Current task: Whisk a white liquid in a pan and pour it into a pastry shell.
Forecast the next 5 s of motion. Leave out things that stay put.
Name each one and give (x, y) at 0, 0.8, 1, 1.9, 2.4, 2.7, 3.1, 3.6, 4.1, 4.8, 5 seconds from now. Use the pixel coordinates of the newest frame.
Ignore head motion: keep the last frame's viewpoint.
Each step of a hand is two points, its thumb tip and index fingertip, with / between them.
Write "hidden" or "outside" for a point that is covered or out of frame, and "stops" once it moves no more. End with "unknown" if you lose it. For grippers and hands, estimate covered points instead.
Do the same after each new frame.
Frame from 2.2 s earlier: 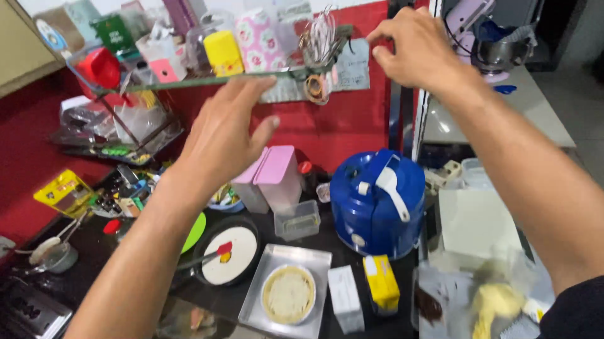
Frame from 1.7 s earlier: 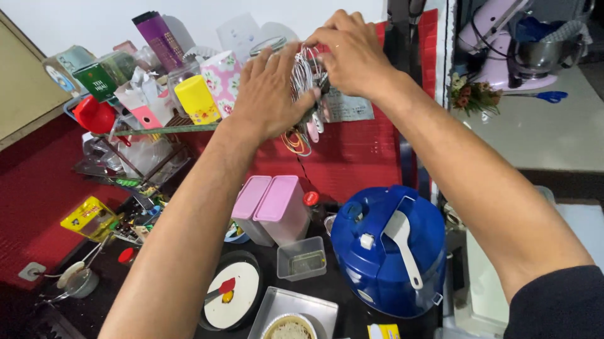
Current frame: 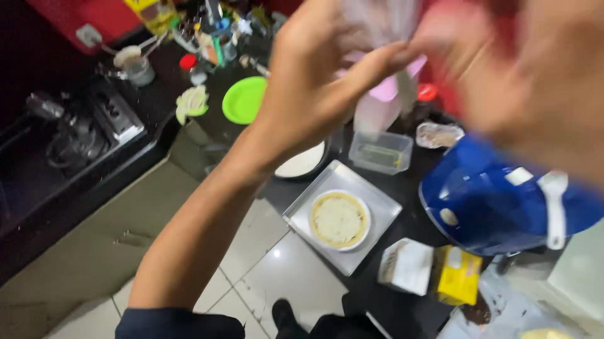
small wire whisk with white handle: (379, 33) (287, 170) (291, 156) (292, 145) (292, 145) (291, 146) (290, 148) (287, 147) (304, 146) (293, 146) (295, 148)
red spatula with gray handle: (272, 147) (272, 147) (272, 147) (279, 149) (274, 145) (273, 145) (271, 143) (271, 145) (272, 137) stops
left hand: (405, 44)/(392, 29) (240, 159)/(238, 140) (250, 141)/(249, 120) (258, 144)/(258, 144) (255, 141)/(258, 142) (253, 139)/(257, 139) (252, 137)/(257, 139) (253, 138)/(257, 140) (254, 129)/(260, 131) (253, 125)/(259, 128) (252, 124)/(259, 127)
right hand: (392, 117)/(384, 64) (288, 186)/(296, 182) (290, 167)/(297, 165) (292, 155)/(295, 155) (290, 154)/(294, 154) (289, 154)/(293, 153) (290, 154)/(292, 154) (289, 153)/(291, 154) (302, 151)/(304, 152) (294, 156)/(297, 156) (294, 157)/(296, 159)

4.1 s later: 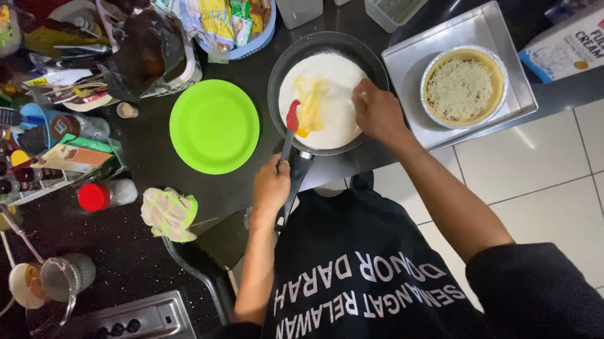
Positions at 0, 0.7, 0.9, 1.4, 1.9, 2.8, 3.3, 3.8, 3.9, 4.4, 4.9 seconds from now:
small wire whisk with white handle: (345, 97) (343, 113) (347, 111) (347, 116) (336, 95) (373, 105) (371, 100) (347, 85) (328, 87) (324, 114) (334, 115)
red spatula with gray handle: (289, 139) (285, 135) (284, 134) (283, 132) (278, 128) (282, 124) (282, 125) (274, 126) stops
left hand: (285, 159)/(282, 152) (280, 159)/(278, 152) (280, 158)/(278, 151) (279, 157)/(279, 147) (275, 153)/(273, 145) (278, 151)/(276, 143) (278, 153)/(279, 146) (270, 156)/(274, 147) (269, 155)/(270, 147) (268, 152)/(272, 145) (272, 151)/(276, 145)
right hand: (354, 103)/(354, 100) (364, 116)/(364, 112) (364, 116)/(366, 115) (368, 115)/(369, 114) (346, 97)/(348, 92) (379, 106)/(381, 107) (382, 103)/(386, 103) (354, 92)/(357, 83) (344, 92)/(347, 83) (340, 108)/(340, 106) (360, 110)/(363, 106)

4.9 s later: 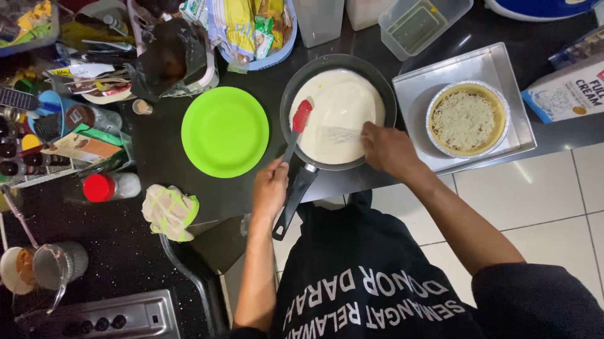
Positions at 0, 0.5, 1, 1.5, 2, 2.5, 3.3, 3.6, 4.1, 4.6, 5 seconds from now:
small wire whisk with white handle: (347, 136) (338, 123) (327, 119) (329, 119) (353, 129) (375, 123) (375, 137) (371, 126) (354, 128) (349, 141) (367, 129)
red spatula with gray handle: (293, 139) (285, 140) (281, 142) (282, 140) (288, 141) (288, 139) (289, 138) (287, 138) (285, 141) stops
left hand: (284, 164)/(288, 158) (277, 167)/(280, 158) (274, 168)/(275, 159) (275, 168)/(278, 160) (281, 168)/(285, 160) (280, 166)/(283, 158) (281, 165)/(287, 157) (280, 165)/(286, 159) (277, 167)/(282, 159) (276, 166)/(279, 157) (274, 167)/(277, 159)
right hand: (373, 134)/(375, 130) (356, 123)/(358, 118) (332, 121)/(334, 116) (336, 131)/(336, 126) (362, 142)/(365, 139) (383, 133)/(386, 130) (386, 140)/(388, 140) (372, 133)/(373, 129) (362, 131)/(364, 126) (370, 137)/(373, 133) (368, 136)/(369, 129)

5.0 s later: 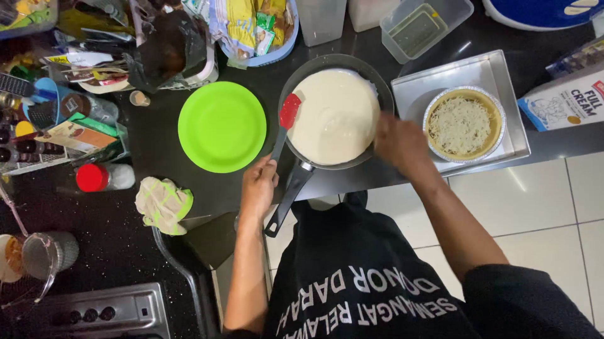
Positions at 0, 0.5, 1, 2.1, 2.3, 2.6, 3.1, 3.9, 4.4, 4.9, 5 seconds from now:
small wire whisk with white handle: (368, 126) (349, 98) (383, 106) (364, 141) (364, 109) (366, 139) (371, 138) (345, 140) (373, 137) (348, 138) (367, 142)
red spatula with gray handle: (282, 134) (285, 134) (277, 131) (287, 135) (288, 137) (287, 137) (286, 140) (226, 160) stops
left hand: (274, 162)/(277, 154) (275, 161)/(280, 152) (268, 162)/(274, 151) (277, 162)/(282, 152) (278, 163)/(283, 153) (278, 165)/(283, 155) (277, 169)/(277, 159) (309, 187)/(310, 192) (317, 189)/(311, 195) (315, 195)/(311, 200) (314, 195)/(310, 201)
right hand: (369, 133)/(371, 127) (356, 110)/(358, 103) (391, 111)/(394, 100) (375, 145)/(374, 135) (372, 121)/(375, 112) (379, 142)/(381, 134) (377, 141)/(381, 135) (368, 144)/(368, 138) (377, 140)/(379, 140) (372, 147)/(371, 140) (377, 142)/(376, 138)

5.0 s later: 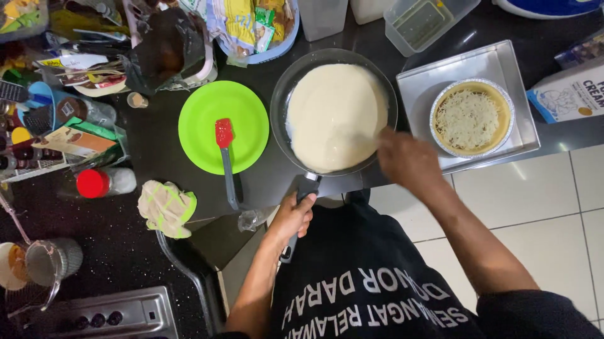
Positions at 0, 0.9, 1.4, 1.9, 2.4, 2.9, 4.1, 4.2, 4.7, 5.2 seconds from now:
small wire whisk with white handle: (368, 139) (325, 140) (334, 152) (366, 152) (362, 126) (372, 135) (361, 127) (358, 145) (374, 119) (359, 144)
left hand: (314, 194)/(311, 200) (315, 197)/(313, 200) (316, 198)/(314, 200) (315, 197)/(314, 200) (312, 193)/(308, 198) (308, 193)/(307, 195) (300, 191)/(287, 174) stops
right hand: (378, 139)/(377, 134) (347, 144)/(347, 139) (351, 156)/(353, 152) (372, 154)/(372, 147) (376, 134)/(376, 131) (377, 140)/(380, 140) (378, 138)/(380, 133) (376, 147)/(375, 138) (382, 137)/(384, 134) (374, 148)/(373, 139)

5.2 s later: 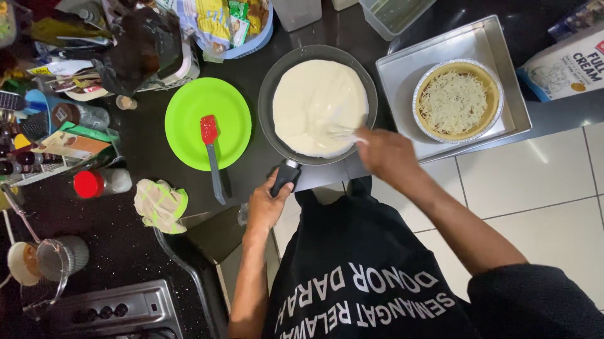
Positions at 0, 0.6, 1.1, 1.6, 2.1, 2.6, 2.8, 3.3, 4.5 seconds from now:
small wire whisk with white handle: (347, 135) (336, 126) (329, 99) (324, 113) (316, 144) (312, 92) (322, 140) (306, 113) (333, 139)
right hand: (362, 138)/(361, 129) (353, 128)/(355, 122) (340, 113)/(341, 107) (328, 123)/(329, 119) (330, 145)/(332, 140) (321, 104)/(320, 92) (337, 139)/(338, 134) (322, 122)/(321, 113) (350, 142)/(353, 137)

